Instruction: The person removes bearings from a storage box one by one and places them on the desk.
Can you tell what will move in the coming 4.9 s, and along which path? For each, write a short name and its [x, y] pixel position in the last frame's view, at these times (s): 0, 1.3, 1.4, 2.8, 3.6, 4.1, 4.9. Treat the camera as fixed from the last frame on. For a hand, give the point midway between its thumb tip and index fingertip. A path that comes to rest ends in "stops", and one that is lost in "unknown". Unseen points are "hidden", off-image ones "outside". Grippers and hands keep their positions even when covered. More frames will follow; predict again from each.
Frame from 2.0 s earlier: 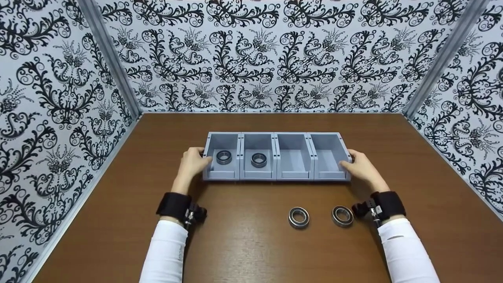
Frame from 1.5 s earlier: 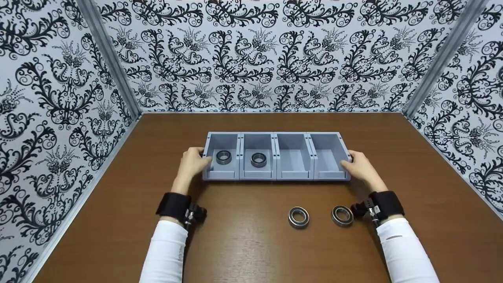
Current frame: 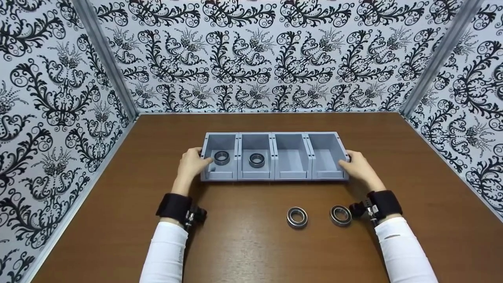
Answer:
left hand: [210, 156] [211, 148] [211, 147] [225, 143] [241, 146] [250, 149] [262, 152]

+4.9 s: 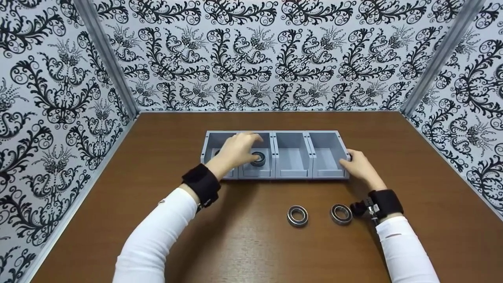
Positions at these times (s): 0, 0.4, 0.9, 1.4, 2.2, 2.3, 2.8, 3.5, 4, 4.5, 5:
left hand: [262, 151] [266, 153] [267, 157] [267, 158] [265, 161] stops

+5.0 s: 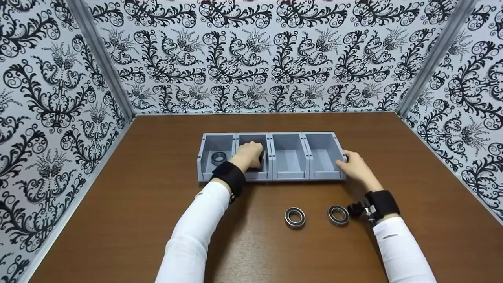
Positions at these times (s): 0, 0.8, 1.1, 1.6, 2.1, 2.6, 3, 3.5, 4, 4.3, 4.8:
metal ball bearing: [260, 156] [259, 154] [259, 153] [260, 151] [259, 149] [259, 147] [259, 145] stops
left hand: [259, 163] [259, 161] [259, 161] [261, 158] [260, 156] [262, 155] [262, 153] stops

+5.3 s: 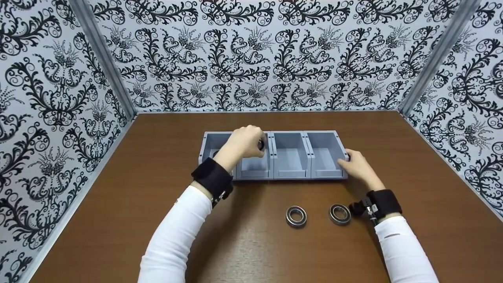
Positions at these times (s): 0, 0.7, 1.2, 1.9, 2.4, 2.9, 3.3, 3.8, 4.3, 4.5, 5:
metal ball bearing: [260, 145] [260, 150] [259, 154] [258, 161] [258, 167] [257, 173] [257, 177] [258, 184] [260, 191] [260, 194] [262, 201]
left hand: [263, 152] [263, 156] [263, 160] [262, 168] [261, 173] [262, 177] [260, 184] [260, 192] [264, 198] [264, 201] [264, 208]

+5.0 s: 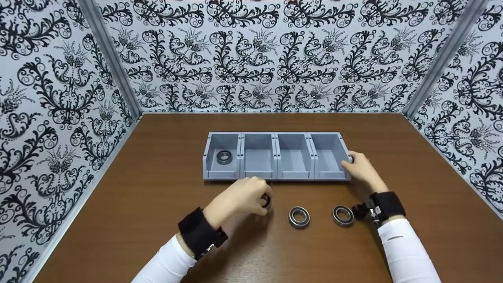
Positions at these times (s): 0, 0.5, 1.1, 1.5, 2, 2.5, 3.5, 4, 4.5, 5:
metal ball bearing: [265, 201] [264, 207] [262, 212] [263, 214] [263, 216] [263, 216] [263, 217] [263, 217] [262, 217] [259, 216]
left hand: [267, 208] [266, 215] [264, 219] [266, 221] [264, 222] [265, 222] [265, 223] [266, 223] [265, 220] [259, 213]

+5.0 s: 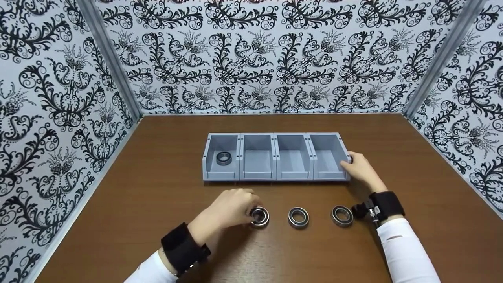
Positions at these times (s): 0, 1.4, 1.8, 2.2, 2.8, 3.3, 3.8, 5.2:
left hand: [258, 214] [244, 181] [239, 174] [234, 167] [233, 159] [232, 156] [230, 156] [228, 159]

